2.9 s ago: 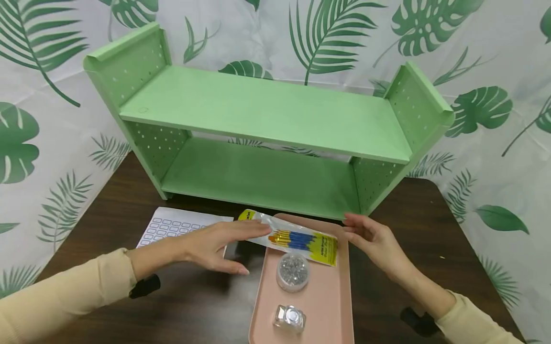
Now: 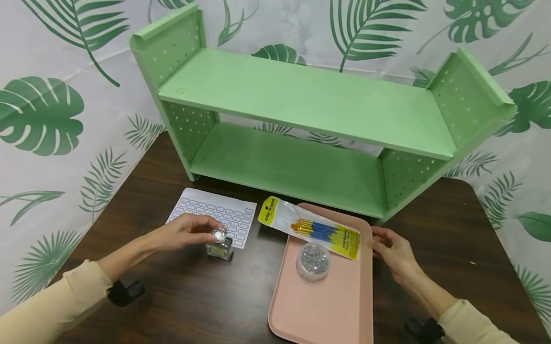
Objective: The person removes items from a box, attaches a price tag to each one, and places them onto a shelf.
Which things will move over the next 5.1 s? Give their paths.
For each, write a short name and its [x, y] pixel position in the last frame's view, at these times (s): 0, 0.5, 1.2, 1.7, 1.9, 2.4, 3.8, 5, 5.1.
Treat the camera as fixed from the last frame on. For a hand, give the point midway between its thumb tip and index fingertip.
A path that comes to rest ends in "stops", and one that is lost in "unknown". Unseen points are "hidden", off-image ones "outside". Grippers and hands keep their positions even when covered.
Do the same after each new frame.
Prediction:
left hand: [223, 235] [217, 241] [196, 195] [190, 190] [188, 189] [184, 193] [187, 197] stops
right hand: [373, 234] [372, 234] [373, 235] [373, 235] [373, 235] [374, 235] [373, 235] [265, 209] [261, 209]

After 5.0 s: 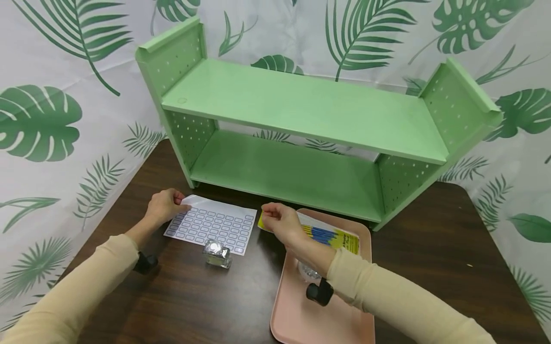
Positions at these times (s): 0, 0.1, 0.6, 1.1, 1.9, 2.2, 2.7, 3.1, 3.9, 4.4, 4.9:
white sheet of price labels: [212, 224] [212, 224] [211, 224] [210, 223] [210, 225] [211, 225] [214, 224] [220, 218] [223, 212] [221, 216] [222, 217]
left hand: [187, 204] [188, 205] [187, 204] [187, 204] [187, 204] [187, 203] [187, 199] [191, 194] [193, 188] stops
right hand: [266, 214] [262, 214] [261, 215] [258, 214] [255, 218] [256, 218] [259, 215] [264, 210] [270, 201] [263, 203] [265, 207]

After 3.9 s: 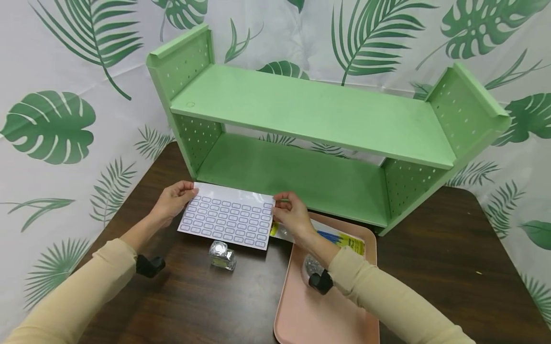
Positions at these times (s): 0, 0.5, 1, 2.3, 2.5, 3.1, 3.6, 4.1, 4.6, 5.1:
white sheet of price labels: [228, 216] [227, 220] [227, 220] [216, 219] stops
small blue-bordered price sticker: hidden [268, 209] [269, 210] [272, 221] [273, 224] [271, 231] [269, 233] [265, 243] [255, 244] [230, 257]
left hand: [199, 190] [201, 192] [202, 193] [191, 196] [191, 197] [188, 193] [249, 218] [264, 243] [253, 244] [226, 254]
right hand: [275, 205] [268, 207] [270, 210] [277, 219] [278, 223] [278, 232] [276, 233] [271, 242] [264, 242] [238, 258]

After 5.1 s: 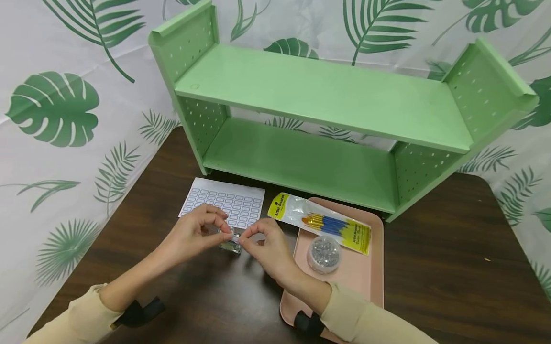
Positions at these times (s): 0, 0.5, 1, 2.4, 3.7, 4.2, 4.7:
clear glass perfume bottle: [231, 242] [231, 242] [231, 242] [230, 228] [233, 234] stops
small blue-bordered price sticker: [236, 239] [225, 246] [225, 245] [231, 232] [232, 240] hidden hidden
left hand: [232, 236] [222, 245] [222, 244] [228, 231] [225, 236] [206, 200] [186, 132]
right hand: [243, 241] [233, 249] [234, 247] [240, 233] [240, 235] stops

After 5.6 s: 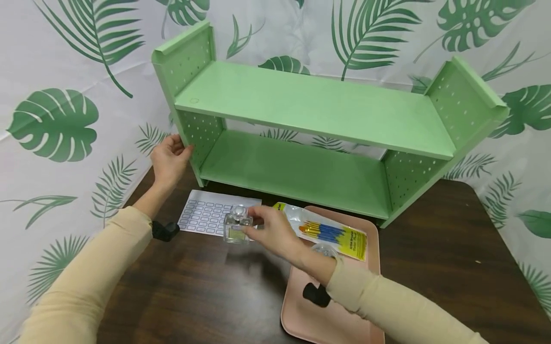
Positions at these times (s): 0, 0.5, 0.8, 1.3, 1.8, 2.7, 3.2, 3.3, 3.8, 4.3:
clear glass perfume bottle: [239, 226] [294, 103] [314, 83] [312, 83] [313, 82] stops
small blue-bordered price sticker: [238, 226] [297, 99] [318, 76] [314, 75] stops
right hand: [245, 223] [306, 103] [325, 76] [321, 73] [322, 70] [333, 65] [358, 65] [365, 71] [388, 151] [394, 211]

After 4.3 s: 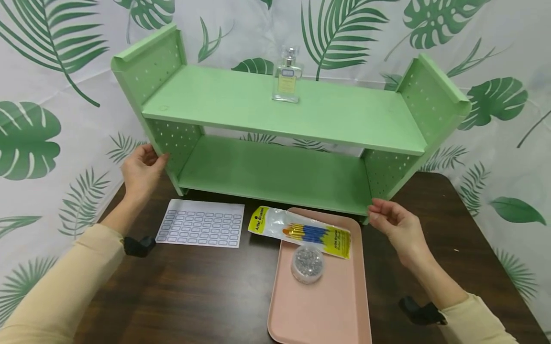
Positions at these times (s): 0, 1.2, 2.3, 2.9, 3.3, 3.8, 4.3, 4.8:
left hand: [167, 150] [175, 178] [304, 254] [307, 259] [310, 261] [310, 262] [312, 262] [305, 251]
right hand: [371, 209] [362, 230] stops

